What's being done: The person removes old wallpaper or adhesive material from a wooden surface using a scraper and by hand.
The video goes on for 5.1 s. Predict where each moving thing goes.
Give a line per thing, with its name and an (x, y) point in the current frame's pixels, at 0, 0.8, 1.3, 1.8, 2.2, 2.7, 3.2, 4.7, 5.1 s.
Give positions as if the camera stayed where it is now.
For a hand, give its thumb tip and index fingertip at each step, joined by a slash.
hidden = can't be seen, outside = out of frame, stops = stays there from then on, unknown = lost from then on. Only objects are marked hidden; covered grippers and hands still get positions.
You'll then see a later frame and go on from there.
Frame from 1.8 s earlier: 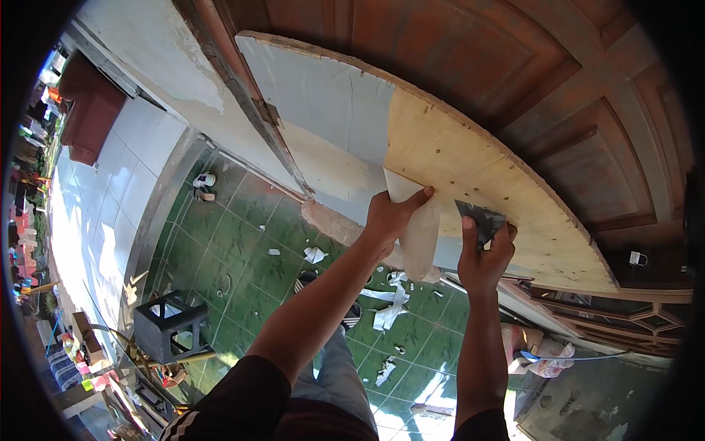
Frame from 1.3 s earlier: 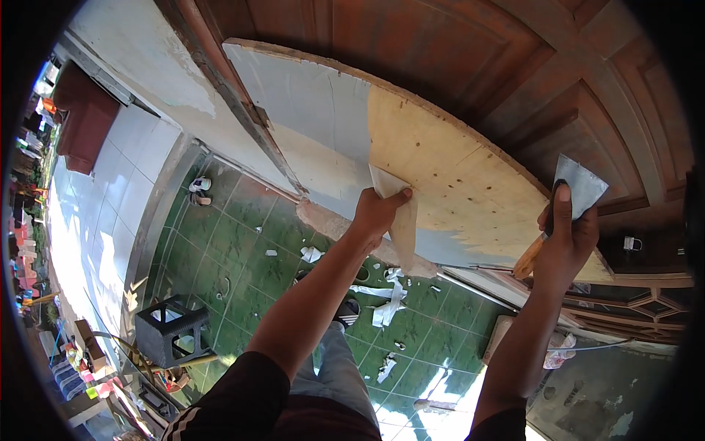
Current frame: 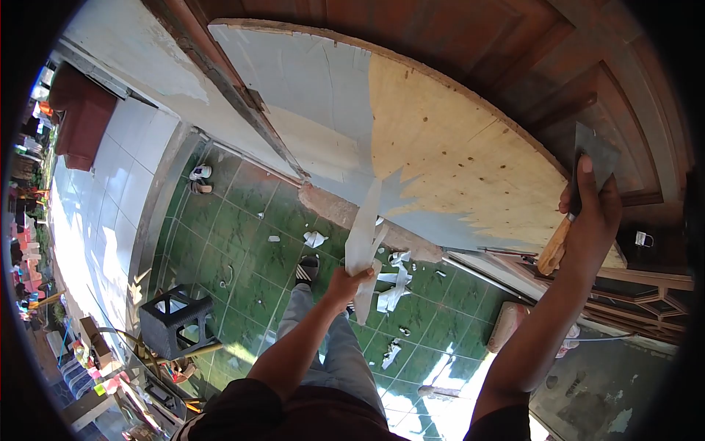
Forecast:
metal scraper with wooden handle: (578, 193) (546, 207) (473, 298) (430, 352) (476, 329) (515, 332) (574, 282) (566, 276) (563, 273)
wide piece of wallpaper: (362, 251) (383, 297) (411, 308) (392, 300) stops
left hand: (371, 271)/(369, 272) (393, 320)/(393, 311) (398, 329)/(407, 327) (423, 278)/(444, 266) (523, 220)/(554, 172) (581, 259)/(587, 212) (582, 240)/(574, 198) (588, 226)/(578, 182) (572, 223)/(579, 177)
right hand: (585, 150)/(575, 172) (537, 191)/(536, 197) (469, 286)/(466, 286) (429, 348)/(429, 344) (461, 338)/(468, 331) (512, 335)/(517, 324) (570, 301)/(572, 295) (560, 295)/(565, 286) (555, 291)/(561, 280)

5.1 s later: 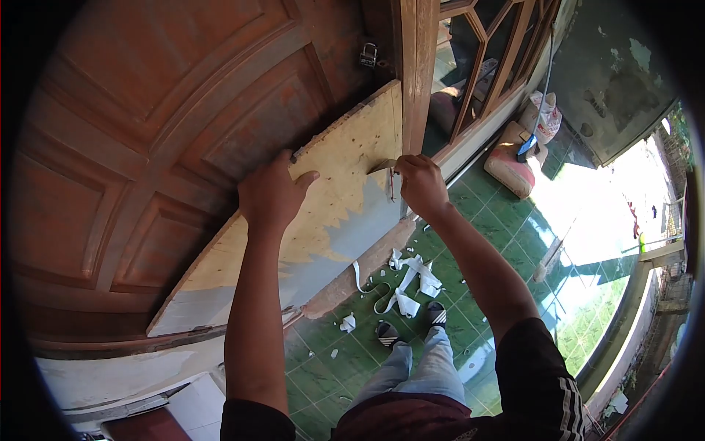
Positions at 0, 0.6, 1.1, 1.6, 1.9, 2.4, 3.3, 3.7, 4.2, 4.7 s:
metal scraper with wooden handle: (392, 165) (393, 165) (393, 167) (392, 167) (389, 170) (387, 174) (382, 182) (382, 175) (387, 199) (381, 176)
right hand: (408, 178)/(398, 170) (406, 177)/(399, 172) (406, 178)/(398, 174) (405, 179)/(397, 174) (402, 186)/(392, 180) (398, 185)/(389, 180) (395, 196)/(385, 191) (396, 192)/(384, 185) (407, 206)/(398, 200) (393, 181)/(386, 176)

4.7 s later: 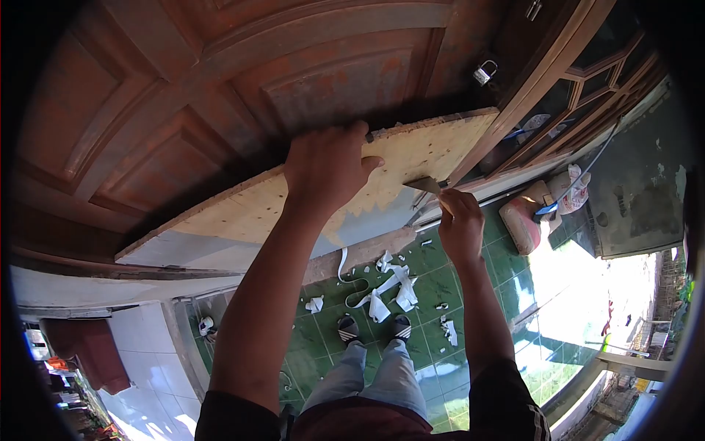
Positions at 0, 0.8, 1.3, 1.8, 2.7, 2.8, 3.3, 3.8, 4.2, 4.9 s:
metal scraper with wooden handle: (435, 191) (442, 195) (441, 193) (443, 192) (447, 194) (449, 193) (450, 192) (449, 196) (468, 215) (492, 143)
left hand: (381, 163)/(358, 132) (382, 163)/(356, 128) (383, 165)/(354, 133) (385, 163)/(352, 125) (385, 164)/(353, 129) (387, 167)/(350, 129) (389, 165)/(348, 125) (387, 165)/(347, 124) (383, 166)/(353, 127) (400, 187)/(386, 173)
right hand: (444, 201)/(440, 194) (451, 207)/(450, 200) (450, 206)/(446, 197) (448, 208)/(445, 199) (455, 208)/(453, 199) (455, 208)/(452, 198) (456, 207)/(455, 199) (456, 210)/(454, 201) (469, 222)/(474, 215) (462, 136)/(468, 117)

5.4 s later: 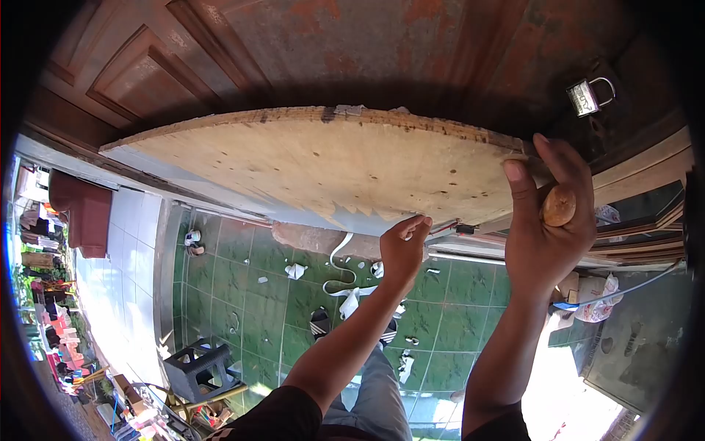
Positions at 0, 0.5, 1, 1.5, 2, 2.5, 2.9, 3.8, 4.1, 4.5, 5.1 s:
thin strip of wallpaper: hidden hidden hidden hidden hidden hidden (403, 219) (407, 218) (406, 220) (407, 228) (403, 240)
left hand: (428, 219)/(424, 217) (423, 215)/(425, 215) (421, 223)/(422, 224) (419, 221)/(420, 224) (410, 213)/(412, 213) (409, 220)/(412, 221) (407, 234)/(408, 233) (416, 218)/(416, 234) (414, 223)/(413, 242) (412, 231)/(409, 248) (407, 248)/(405, 259)

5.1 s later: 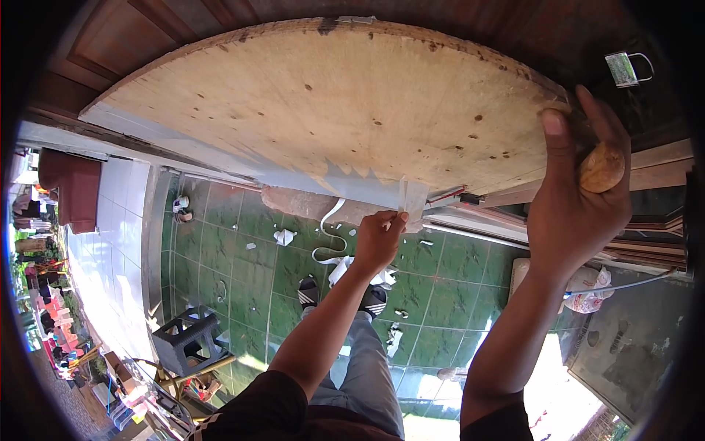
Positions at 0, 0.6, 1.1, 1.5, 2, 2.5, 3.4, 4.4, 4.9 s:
thin strip of wallpaper: (402, 206) (379, 234) hidden hidden hidden hidden hidden hidden hidden
forked strip of wallpaper: (418, 192) (418, 192) (413, 196) (422, 203) (411, 218) (386, 239) (350, 287) hidden hidden
left hand: (406, 215)/(403, 227) (381, 256)/(379, 255) (425, 193)/(407, 192) (417, 191)/(411, 205) (406, 226)/(403, 237) (382, 255)/(377, 264) (358, 299)/(355, 292) (355, 292)/(354, 276) (322, 306)/(331, 278)
right hand: (550, 114)/(570, 94) (551, 113)/(572, 95) (547, 107)/(573, 96) (549, 112)/(569, 94) (548, 113)/(571, 96) (549, 111)/(571, 94) (547, 121)/(576, 97) (558, 124)/(580, 107) (555, 124)/(581, 104)

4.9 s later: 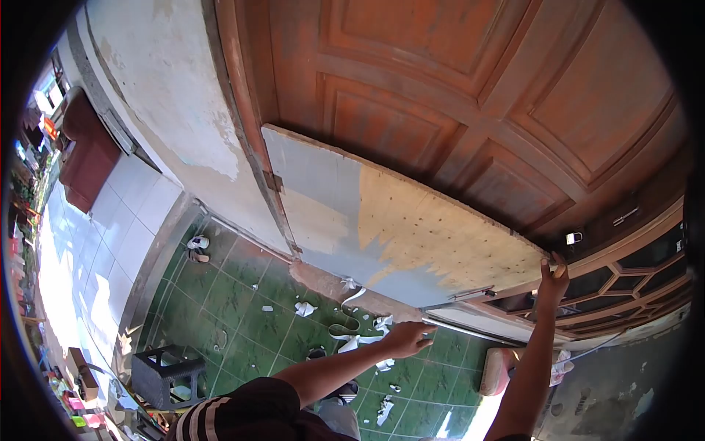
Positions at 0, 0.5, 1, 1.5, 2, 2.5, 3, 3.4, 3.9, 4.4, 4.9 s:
metal scraper with wooden handle: (557, 271) (555, 271) (552, 274) (541, 274) (322, 219) (322, 228) (329, 220) (335, 250) (339, 229) (343, 221) (324, 206)
left hand: (428, 343)/(437, 326) (351, 168)/(356, 158) (350, 171)/(357, 166) (339, 213)/(345, 205) (310, 178)/(317, 171) (303, 167)/(311, 158) (325, 168)/(330, 155) (328, 165)/(333, 151) (343, 162)/(352, 155) (339, 168)/(345, 162) (324, 176)/(337, 171)
right hand: (544, 261)/(553, 253) (543, 262)/(552, 254) (543, 263)/(553, 256) (541, 257)/(553, 259) (335, 169)/(330, 180) (340, 179)/(340, 186) (344, 187)/(339, 193) (327, 240)/(323, 242) (336, 223)/(337, 221) (332, 206)/(335, 218) (347, 170)/(339, 179)

